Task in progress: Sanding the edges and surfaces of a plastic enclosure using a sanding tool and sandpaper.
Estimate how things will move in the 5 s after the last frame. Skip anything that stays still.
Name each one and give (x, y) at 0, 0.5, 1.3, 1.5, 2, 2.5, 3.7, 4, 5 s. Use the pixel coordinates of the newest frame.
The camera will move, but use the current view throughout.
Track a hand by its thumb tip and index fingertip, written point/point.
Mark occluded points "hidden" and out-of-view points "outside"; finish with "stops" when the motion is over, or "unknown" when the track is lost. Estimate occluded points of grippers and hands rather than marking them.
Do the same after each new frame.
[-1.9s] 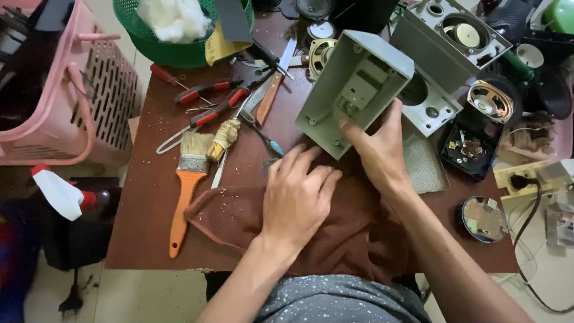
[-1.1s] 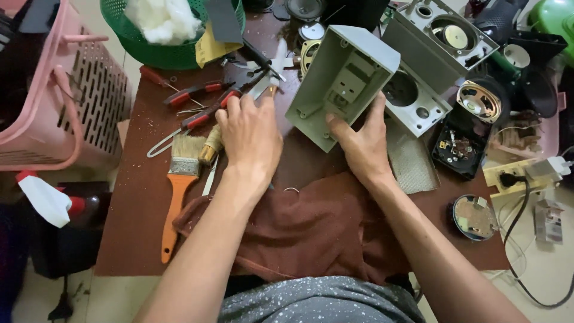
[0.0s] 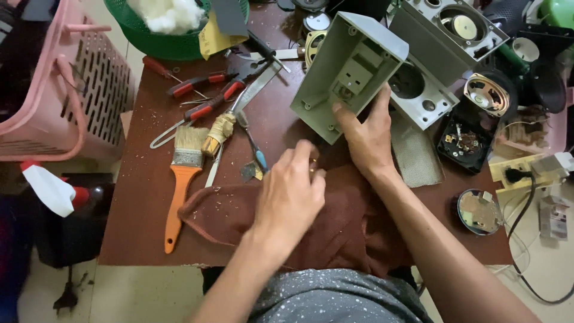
gray plastic speaker enclosure: (348, 74) (351, 72) (337, 81) (336, 81) (328, 84) (328, 82) (333, 83) stops
wooden-handled knife: (312, 164) (264, 149) (248, 176) (264, 181) (268, 184) (265, 195) (295, 195) (285, 192) (287, 200)
left hand: (318, 176)/(315, 161) (306, 169)/(289, 137) (297, 138)/(293, 139) (293, 134)/(295, 129) (286, 148)/(291, 143) (306, 157)/(307, 150) (306, 156)/(316, 151) (294, 155)/(304, 149) (308, 151)/(314, 148)
right hand: (337, 104)/(370, 76) (337, 99)/(374, 67) (331, 130)/(361, 75) (330, 130)/(365, 69) (321, 132)/(359, 70) (317, 127)/(359, 69) (333, 111)/(350, 80) (330, 116)/(354, 73) (335, 116)/(360, 72)

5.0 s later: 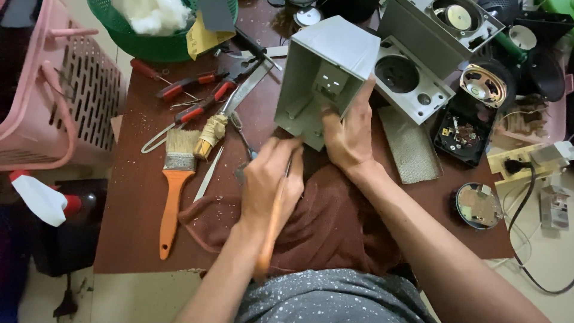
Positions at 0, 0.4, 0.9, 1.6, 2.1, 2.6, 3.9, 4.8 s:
gray plastic speaker enclosure: (326, 79) (325, 80) (320, 79) (316, 80) stops
wooden-handled knife: (279, 203) (267, 184) (267, 186) (281, 199) (282, 212) (254, 192) (269, 190) (279, 196)
left hand: (301, 151)/(307, 148) (281, 140)/(288, 135) (278, 138)/(284, 134) (291, 155)/(298, 151) (293, 159)/(299, 156) (288, 147)/(292, 147) (284, 151)/(288, 147) (289, 166)/(291, 151)
right hand: (327, 114)/(351, 68) (326, 118)/(351, 70) (317, 119)/(346, 58) (310, 117)/(345, 52) (310, 117)/(342, 50) (318, 121)/(344, 54) (323, 134)/(348, 66) (319, 135)/(348, 64)

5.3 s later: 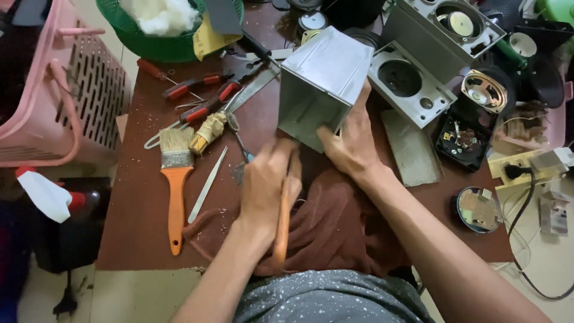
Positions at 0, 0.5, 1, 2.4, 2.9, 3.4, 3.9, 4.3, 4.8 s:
wooden-handled knife: (285, 202) (287, 205) (281, 201) (304, 202) (296, 193) (292, 192) (291, 190) (292, 195) (289, 201)
left hand: (292, 157)/(297, 148) (295, 158)/(300, 155) (287, 174)/(295, 151) (286, 179)/(296, 153) (280, 171)/(287, 145) (277, 169)/(285, 145) (279, 169)/(285, 145) (278, 173)/(288, 147) (279, 173)/(289, 152)

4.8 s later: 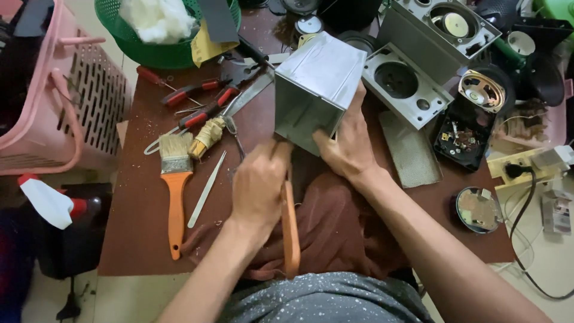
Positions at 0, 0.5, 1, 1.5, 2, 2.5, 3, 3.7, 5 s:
wooden-handled knife: (288, 205) (284, 201) (272, 193) (267, 192) (271, 190) (271, 187) (253, 184) (262, 192) (254, 189)
left hand: (278, 177)/(287, 156) (281, 182)/(284, 156) (296, 153)/(300, 150) (282, 152)/(284, 150) (274, 152)/(277, 152) (278, 153)/(277, 152) (280, 139)/(269, 143) (285, 152)/(285, 150) (281, 145)/(282, 144)

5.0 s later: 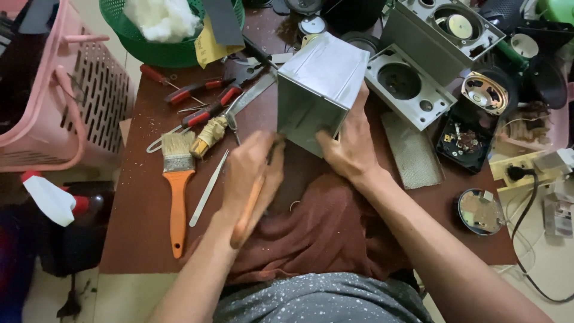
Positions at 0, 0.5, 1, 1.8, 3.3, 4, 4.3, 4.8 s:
gray plastic speaker enclosure: (321, 90) (321, 89) (319, 90) (319, 90) (345, 78) (337, 80) (335, 82) (324, 81)
wooden-handled knife: (257, 188) (248, 180) (242, 175) (248, 178) (247, 159) (246, 160) (244, 162) (260, 172)
left hand: (283, 145)/(285, 144) (282, 146)/(288, 147) (280, 145)/(284, 143) (279, 145)/(285, 143) (290, 117)/(295, 108) (285, 123)/(293, 118) (284, 130)/(292, 127) (282, 133)/(288, 133)
right hand: (322, 136)/(351, 67) (320, 131)/(353, 62) (319, 132)/(351, 64) (318, 129)/(354, 63) (343, 96)/(374, 63) (334, 109)/(374, 56) (329, 108)/(373, 50) (322, 111)/(364, 49)

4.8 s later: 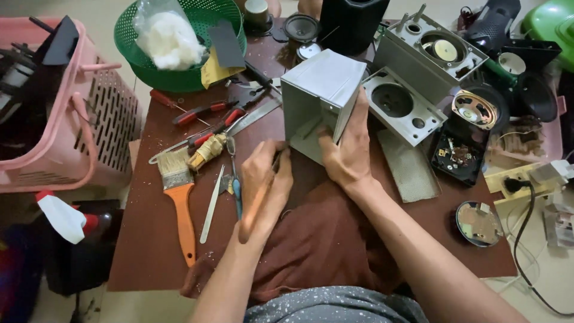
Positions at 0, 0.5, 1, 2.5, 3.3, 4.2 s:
wooden-handled knife: (263, 188) (255, 181) (255, 178) (241, 173) (243, 176) (266, 189)
right hand: (320, 131)/(357, 74) (315, 134)/(359, 75) (321, 143)/(364, 79) (318, 140)/(361, 81) (317, 139)/(362, 82) (323, 146)/(361, 82)

